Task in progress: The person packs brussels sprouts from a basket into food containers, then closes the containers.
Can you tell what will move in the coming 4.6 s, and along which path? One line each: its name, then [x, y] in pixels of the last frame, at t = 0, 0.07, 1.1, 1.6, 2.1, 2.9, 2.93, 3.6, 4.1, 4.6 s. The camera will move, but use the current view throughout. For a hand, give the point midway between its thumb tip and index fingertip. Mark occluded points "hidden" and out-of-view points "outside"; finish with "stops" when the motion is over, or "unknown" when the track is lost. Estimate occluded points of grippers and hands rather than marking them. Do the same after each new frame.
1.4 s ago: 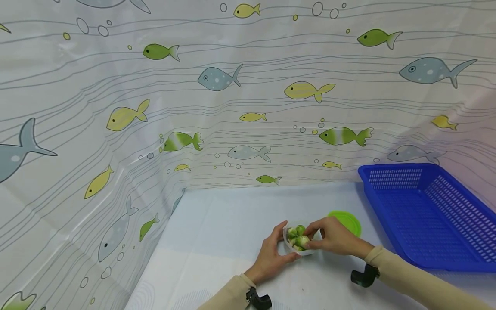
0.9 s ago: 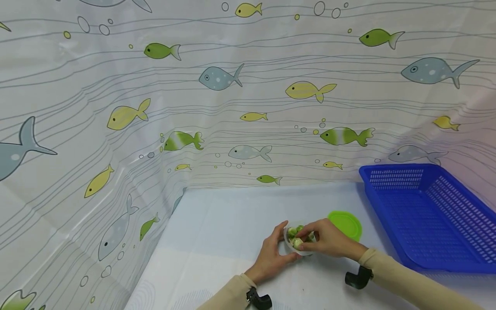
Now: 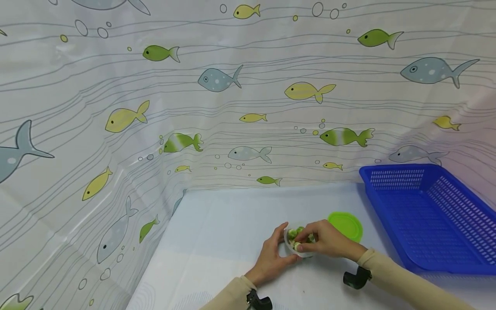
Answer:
green plastic lid: [345, 227] [345, 227] [345, 227] [345, 227] [345, 226] [345, 226] [345, 226] [334, 222] [323, 222] [307, 234]
right hand: [293, 247] [293, 247] [328, 223] [341, 228] [341, 227] [341, 227] [341, 227] [329, 220] [318, 221] [302, 232]

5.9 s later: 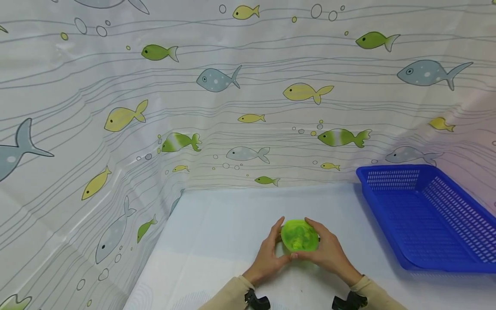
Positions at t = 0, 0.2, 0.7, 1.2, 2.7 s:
right hand: [296, 237] [296, 237] [298, 236] [304, 232] [302, 230]

